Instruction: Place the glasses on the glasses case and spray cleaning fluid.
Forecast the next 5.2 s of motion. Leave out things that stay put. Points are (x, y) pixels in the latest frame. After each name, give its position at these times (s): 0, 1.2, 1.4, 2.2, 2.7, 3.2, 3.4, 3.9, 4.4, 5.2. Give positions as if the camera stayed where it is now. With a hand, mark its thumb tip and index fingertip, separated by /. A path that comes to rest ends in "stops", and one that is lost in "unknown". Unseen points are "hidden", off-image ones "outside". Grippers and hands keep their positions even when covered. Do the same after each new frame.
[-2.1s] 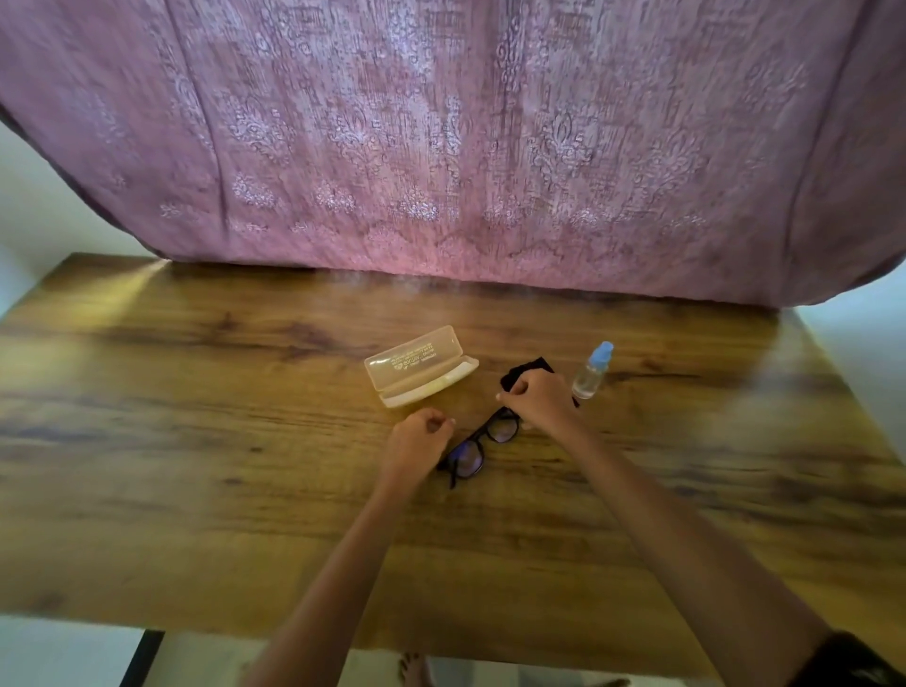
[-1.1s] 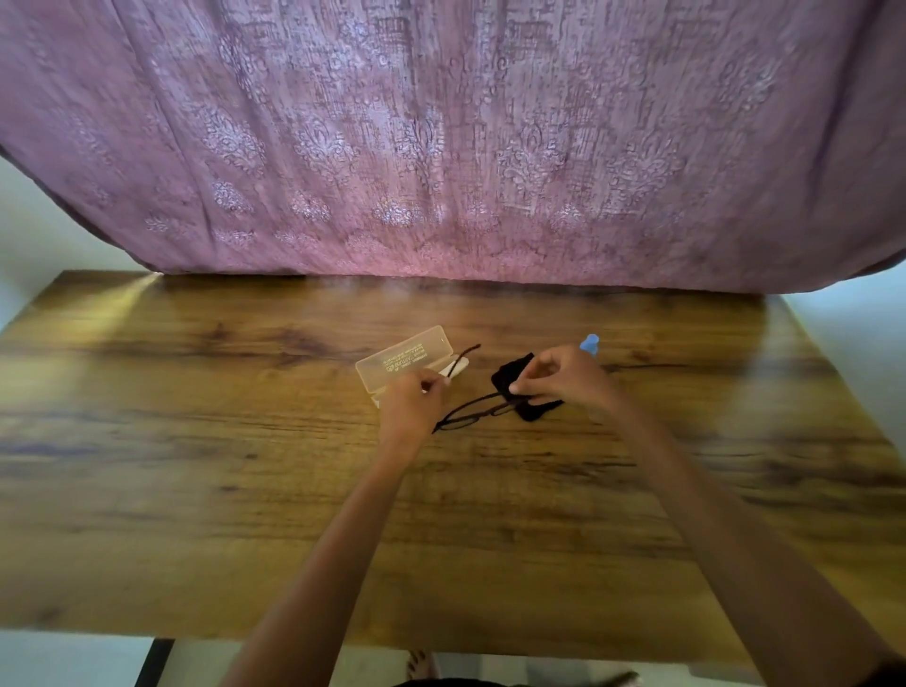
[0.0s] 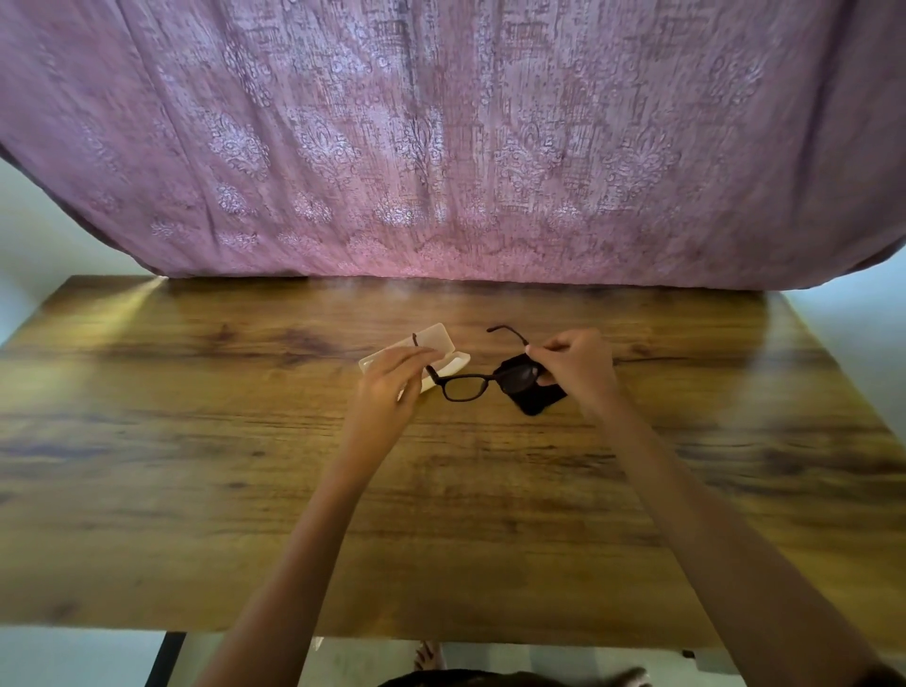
black-framed glasses: (491, 380) (506, 318) (510, 321) (512, 330) (513, 334) (509, 336) (508, 339) (506, 339) (505, 343) (499, 344)
small clear spray bottle with blue top: (578, 349) (578, 349) (578, 349) (539, 353) (512, 365) (509, 366) (518, 356) (542, 345) (563, 345) (589, 351)
left hand: (419, 369)/(435, 352) (431, 324)/(448, 309) (437, 334)/(448, 319) (448, 350)/(462, 334) (447, 359)/(462, 340) (448, 358)/(459, 339) (445, 359)/(456, 340) (440, 363)/(450, 340) (439, 365)/(446, 345) (436, 369)/(441, 343)
right hand: (529, 347)/(530, 352) (556, 318)/(559, 334) (566, 342)/(589, 318) (525, 375)/(535, 319) (492, 385)/(497, 337) (483, 392)/(491, 336) (490, 382)/(502, 328) (514, 363)/(532, 313) (542, 368)/(553, 319) (572, 356)/(597, 334)

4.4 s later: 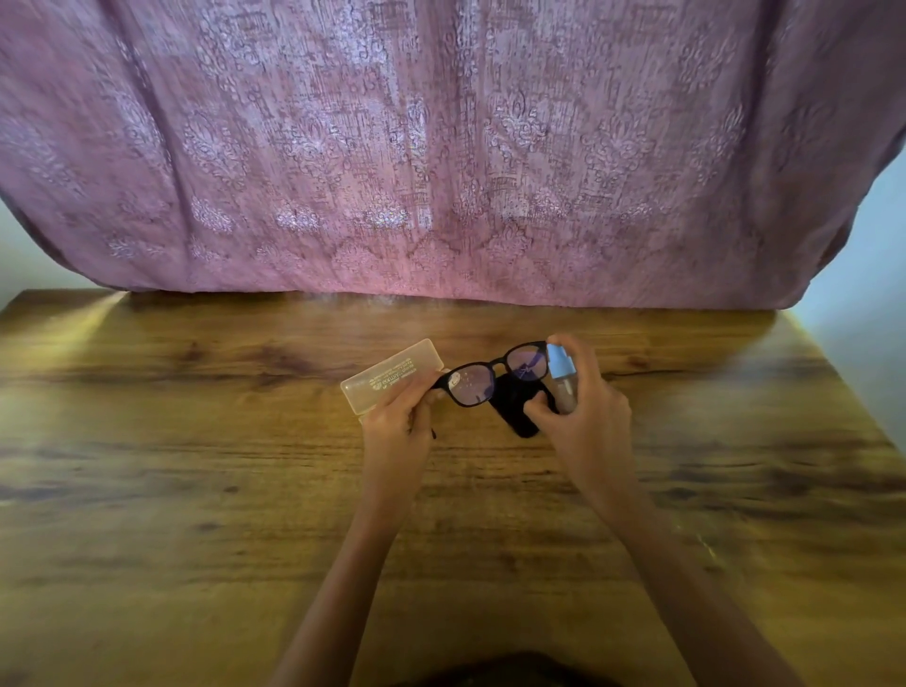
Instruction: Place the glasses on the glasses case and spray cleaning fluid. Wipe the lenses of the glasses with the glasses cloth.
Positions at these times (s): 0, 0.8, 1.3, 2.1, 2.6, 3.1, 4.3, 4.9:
small clear spray bottle with blue top: (563, 378) (589, 375) (601, 383) stops
black cleaning cloth: (520, 404) (520, 404) (520, 404) (528, 403) (528, 430) (502, 413) (494, 389) (500, 388)
right hand: (538, 394)/(550, 342) (569, 376)/(595, 351) (582, 384)/(596, 376) (537, 408)/(552, 418) (530, 436)/(548, 414) (511, 397)/(524, 370) (500, 406)/(481, 368) (509, 402)/(486, 364)

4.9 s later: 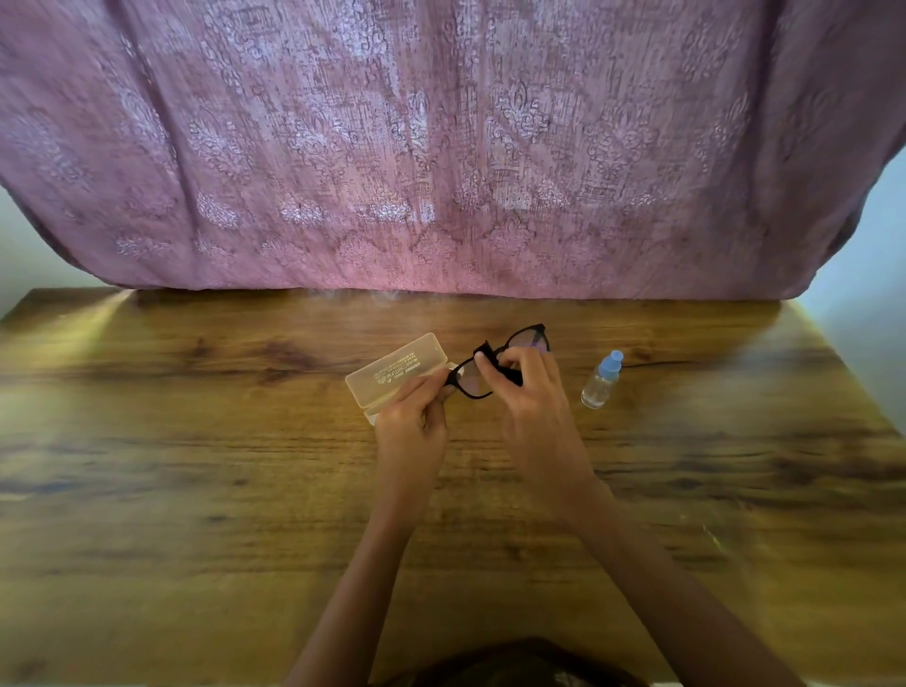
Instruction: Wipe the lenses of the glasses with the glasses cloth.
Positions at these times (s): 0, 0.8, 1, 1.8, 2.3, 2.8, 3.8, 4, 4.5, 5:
black cleaning cloth: (500, 367) (518, 375) (509, 387) (496, 376) (523, 373) (504, 395) (516, 374) (488, 390) (520, 379) (512, 393)
right hand: (512, 394)/(490, 356) (533, 394)/(507, 361) (524, 405)/(496, 370) (505, 388)/(485, 360) (532, 394)/(511, 356) (511, 418)/(490, 377) (519, 390)/(504, 356) (492, 400)/(477, 370) (528, 392)/(507, 359) (518, 410)/(499, 374)

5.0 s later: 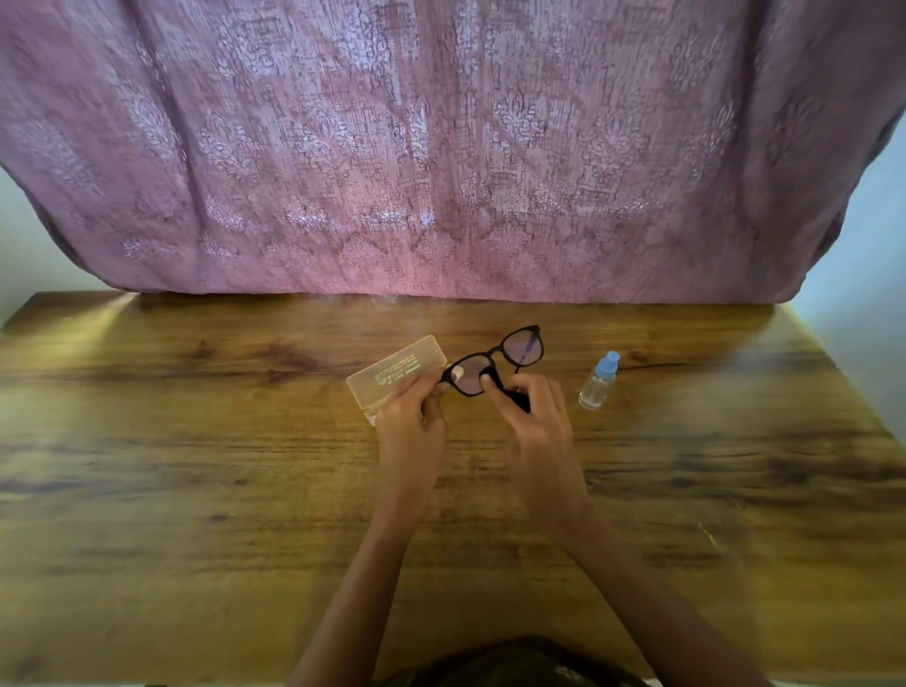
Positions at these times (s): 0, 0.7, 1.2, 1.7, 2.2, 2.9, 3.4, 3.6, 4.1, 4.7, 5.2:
black-framed glasses: (497, 356) (501, 356) (490, 363) (479, 380) (486, 396) (481, 385) stops
black cleaning cloth: (510, 392) (515, 376) (547, 377) (537, 390) (538, 394) (514, 389) (516, 390) (535, 381) (513, 391) (515, 386) (524, 374)
left hand: (434, 388)/(445, 366) (433, 393)/(441, 370) (426, 399)/(433, 375) (477, 367)/(482, 382) (494, 389)/(494, 401) (476, 374)/(483, 388) (476, 374)/(476, 397) (477, 376)/(480, 396) (474, 374)/(467, 397) stops
right hand: (516, 409)/(497, 373) (515, 395)/(499, 358) (547, 347)/(540, 348) (527, 362)/(523, 362) (533, 364)/(529, 359) (520, 407)/(504, 378) (527, 403)/(505, 374) (536, 394)/(517, 366) (518, 406)/(499, 375) (527, 396)/(503, 369) (535, 385)/(510, 358)

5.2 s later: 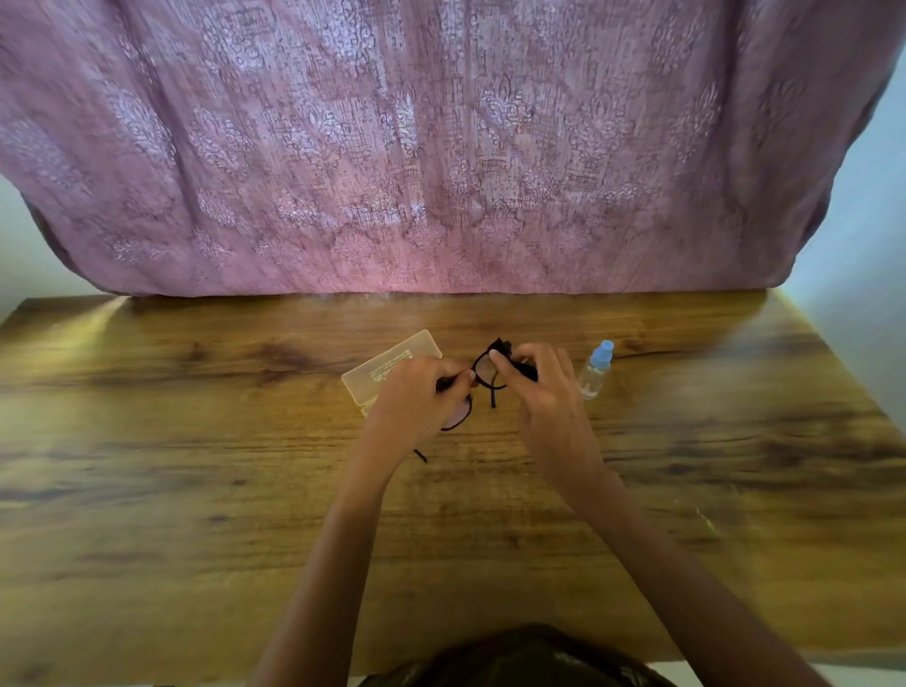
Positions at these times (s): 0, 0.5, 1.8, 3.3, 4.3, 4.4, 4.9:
black cleaning cloth: (518, 365) (530, 362) (497, 370) (520, 368) (491, 362) (503, 353) (511, 383)
right hand: (529, 376)/(503, 351) (535, 372)/(515, 347) (507, 381)/(481, 356) (525, 383)/(502, 355) (495, 374)/(478, 357) (508, 365)/(492, 347) (521, 395)/(495, 365)

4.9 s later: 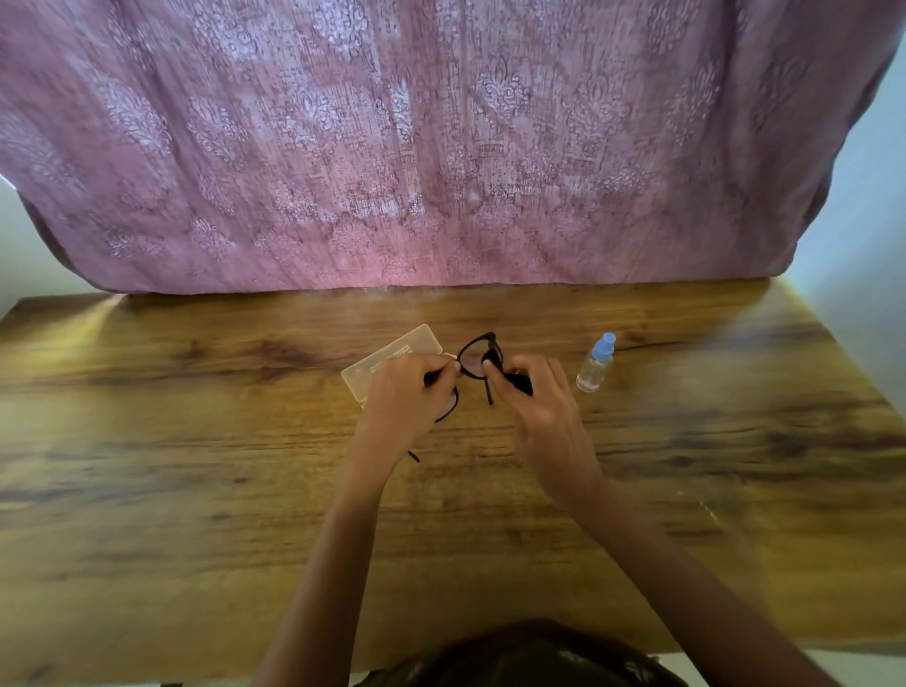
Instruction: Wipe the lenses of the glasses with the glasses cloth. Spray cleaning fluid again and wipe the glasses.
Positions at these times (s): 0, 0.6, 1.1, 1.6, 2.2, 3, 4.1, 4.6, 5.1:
black-framed glasses: (459, 371) (457, 373) (456, 372) (457, 370) (461, 354) (455, 352) (462, 367) (474, 358) (486, 355)
small clear spray bottle with blue top: (596, 363) (596, 363) (596, 363) (596, 363) (596, 363) (596, 363) (595, 364) (565, 392) (489, 384)
black cleaning cloth: (512, 378) (494, 379) (489, 368) (516, 370) (535, 382) (532, 409) (532, 409) (532, 409) hidden
left hand: (453, 362)/(458, 380) (451, 364)/(461, 378) (451, 366)/(462, 381) (451, 361)/(461, 370) (453, 349)/(463, 366) (456, 354)/(455, 331) (415, 362)/(414, 351) (410, 372)/(417, 362) (419, 377)/(429, 365)
right hand: (522, 389)/(496, 359) (503, 390)/(477, 362) (500, 381)/(472, 353) (522, 379)/(499, 351) (542, 397)/(532, 373) (480, 320)/(467, 327) (591, 359)/(606, 336) (553, 392)/(562, 357) (468, 399)/(470, 345)

